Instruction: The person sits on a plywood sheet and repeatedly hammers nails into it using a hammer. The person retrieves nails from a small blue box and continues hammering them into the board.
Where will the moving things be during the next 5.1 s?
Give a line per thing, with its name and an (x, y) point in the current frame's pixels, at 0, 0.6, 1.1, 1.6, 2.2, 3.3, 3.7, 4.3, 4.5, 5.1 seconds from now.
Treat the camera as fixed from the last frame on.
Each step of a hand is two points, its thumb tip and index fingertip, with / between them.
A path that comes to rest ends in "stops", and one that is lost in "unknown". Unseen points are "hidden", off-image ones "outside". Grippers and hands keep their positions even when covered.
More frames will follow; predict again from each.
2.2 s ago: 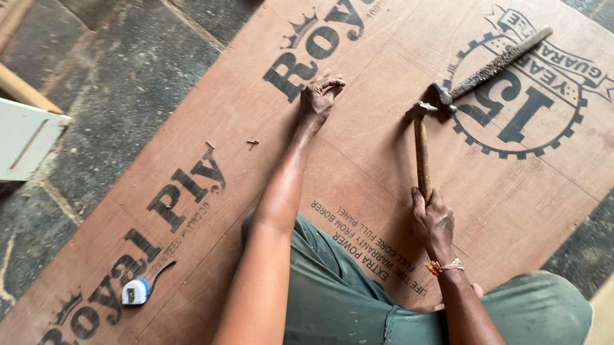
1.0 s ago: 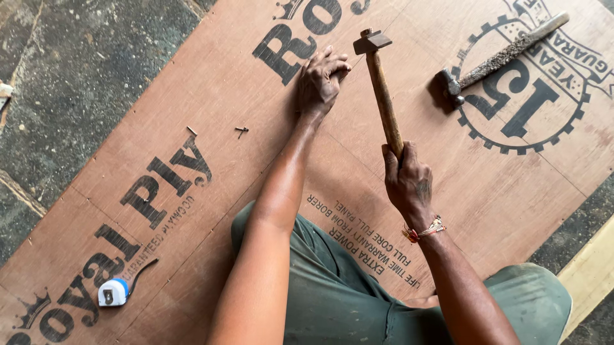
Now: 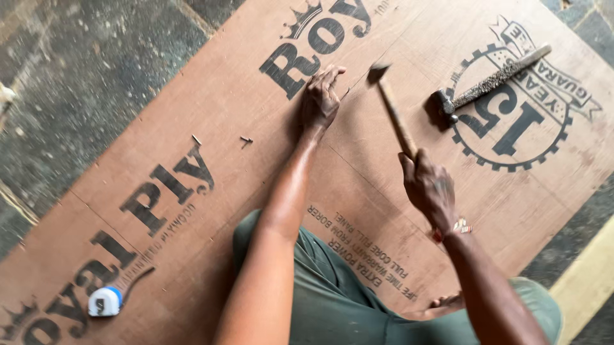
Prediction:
hammer with smooth wooden handle: (395, 117) (385, 114) (393, 110) (438, 96) (400, 99) (403, 179) (405, 179) (417, 159) (422, 131) (431, 125)
small shiny nail: (197, 139) (197, 139) (197, 139) (197, 139) (197, 139) (175, 141) hidden hidden hidden (392, 34)
left hand: (329, 72)/(342, 64) (328, 80)/(338, 70) (329, 73)/(338, 62) (328, 81)/(339, 71) (329, 73)/(337, 65) (185, 147)/(189, 144) (220, 224)/(218, 219) (234, 231)/(232, 228) (229, 238)/(226, 234) (388, 37)/(389, 36)
right hand: (401, 152)/(408, 161) (389, 159)/(399, 161) (402, 156)/(409, 155) (409, 157)/(414, 158) (408, 150)/(415, 156) (406, 215)/(418, 218) (407, 218)/(419, 220) (429, 197)/(429, 197) (443, 166)/(444, 168) (449, 155)/(450, 168)

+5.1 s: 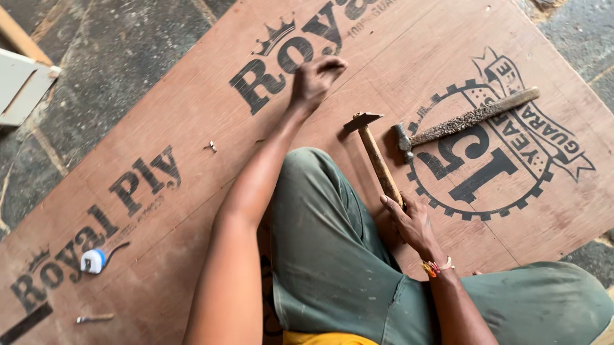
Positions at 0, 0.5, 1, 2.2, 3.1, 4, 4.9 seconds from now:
hammer with smooth wooden handle: (377, 161) (401, 117) (378, 98) (385, 92) (421, 103) (382, 106) (384, 153)
small dark nail: (208, 147) (208, 147) (208, 147) (208, 147) (208, 147) (208, 147) (217, 130)
small curved nail: (213, 146) (213, 146) (213, 146) (213, 146) (213, 146) (213, 146) (218, 132)
left hand: (341, 68)/(343, 67) (352, 68)/(356, 67) (353, 67)/(356, 63) (344, 58)/(352, 55) (347, 56)/(353, 49) (347, 57)/(352, 49) (216, 137)/(214, 128)
right hand: (386, 196)/(390, 207) (396, 165)/(401, 164) (381, 146)/(390, 148) (388, 135)/(392, 143) (385, 138)/(397, 142) (379, 147)/(390, 153) (383, 195)/(397, 200)

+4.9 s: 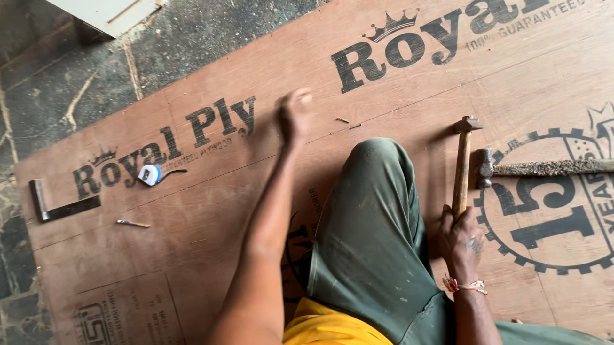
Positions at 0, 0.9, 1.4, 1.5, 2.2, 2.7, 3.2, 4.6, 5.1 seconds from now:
hammer with smooth wooden handle: (462, 171) (467, 174) (468, 172) (469, 171) (547, 188) (551, 165) (570, 99) (604, 75) (567, 101)
small dark nail: (305, 96) (328, 91) (386, 79) (399, 76) (510, 52) (531, 56) (538, 55) (528, 57) (528, 57)
small curved nail: (307, 98) (335, 101) (337, 103) stops
left hand: (306, 101)/(306, 93) (323, 89)/(326, 95) (332, 89)/(329, 92) (335, 90)/(331, 88) (510, 55)/(512, 51) (529, 54)/(532, 53) (534, 51)/(538, 50) (514, 40)/(536, 32) (522, 28)/(532, 24)
right hand: (446, 209)/(458, 219) (449, 209)/(463, 215) (449, 208)/(463, 217) (452, 208)/(462, 217) (513, 208)/(506, 223) (523, 200)/(511, 209) (545, 147)/(545, 160) (568, 127)/(575, 133) (558, 140)/(564, 148)

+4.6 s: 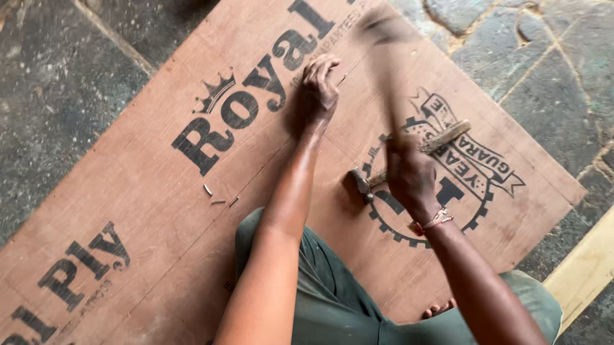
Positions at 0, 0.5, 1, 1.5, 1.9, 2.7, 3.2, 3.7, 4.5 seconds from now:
hammer with smooth wooden handle: (393, 91) (384, 114) (405, 74) (419, 95) (386, 101) (424, 210) (456, 226) (454, 222) (438, 230)
thin slightly bent nail: (218, 202) (218, 202) (218, 202) (218, 202) (218, 202) (218, 202) (217, 202) (203, 208) hidden
left hand: (322, 72)/(334, 60) (322, 60)/(328, 54) (321, 66)/(329, 58) (323, 71)/(330, 64) (324, 74)/(333, 66) (315, 80)/(317, 70) (216, 211)/(216, 205) (203, 221)/(198, 217) (224, 175)/(227, 174)
right hand: (393, 143)/(401, 144) (395, 150)/(404, 153) (409, 140)/(411, 148) (400, 144)/(404, 147) (393, 148)/(399, 154) (415, 251)/(416, 256) (429, 254)/(430, 260) (428, 241)/(431, 249) (429, 239)/(430, 246)

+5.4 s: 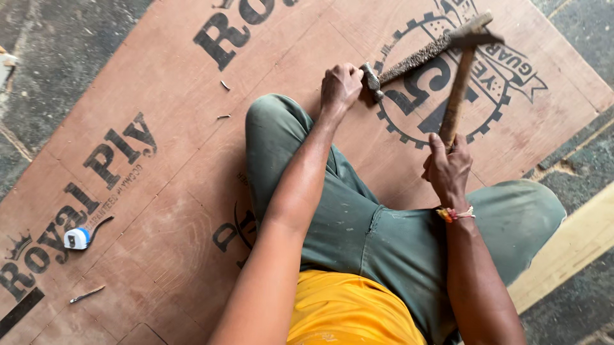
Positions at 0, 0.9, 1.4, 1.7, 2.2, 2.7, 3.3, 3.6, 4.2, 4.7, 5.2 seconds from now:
hammer with smooth wooden handle: (458, 94) (400, 100) (392, 103) (393, 104) (395, 103) (399, 104) (415, 96) (395, 105) (398, 99) (409, 93) (411, 91)
thin slightly bent nail: (364, 75) (364, 73) (366, 75) (366, 76) (365, 76) (365, 75) (366, 72) (365, 72) (365, 70) (363, 34) outside
left hand: (360, 71)/(357, 76) (357, 72)/(358, 77) (358, 74)/(360, 76) (356, 75)/(360, 78) (355, 74)/(359, 77) (357, 75)/(359, 76) (356, 74)/(356, 76) (358, 71)/(357, 74) (359, 71)/(358, 72) (359, 31)/(357, 27) outside
right hand: (434, 134)/(438, 142) (398, 145)/(407, 145) (393, 146)/(404, 147) (394, 149)/(404, 145) (395, 145)/(403, 144) (396, 146)/(409, 151) (408, 144)/(417, 144) (397, 148)/(409, 150) (399, 145)/(411, 147) (404, 132)/(406, 138) (407, 123)/(410, 136)

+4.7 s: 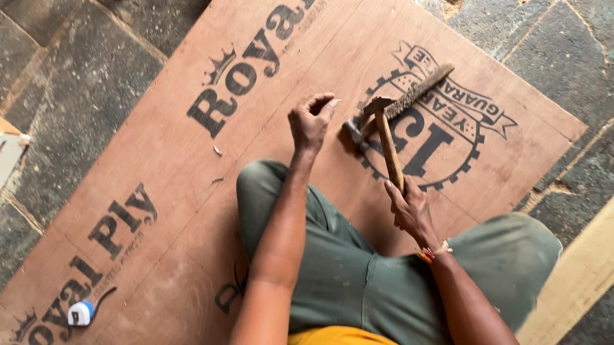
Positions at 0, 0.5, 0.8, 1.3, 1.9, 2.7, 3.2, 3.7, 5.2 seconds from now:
hammer with smooth wooden handle: (388, 147) (390, 141) (391, 133) (394, 26) (387, 8) (396, 14) outside outside (396, 13)
thin slightly bent nail: (337, 101) outside outside outside outside outside (358, 3) (358, 3) hidden
left hand: (332, 100)/(331, 96) outside outside outside outside outside outside (334, 0)/outside outside
right hand: (388, 183)/(392, 187) (391, 172)/(396, 183) (396, 166)/(396, 176) (397, 69)/(402, 77) (391, 51)/(398, 59) (404, 53)/(411, 61) (415, 32)/(418, 44) (406, 38)/(408, 45) (419, 30)/(428, 40)

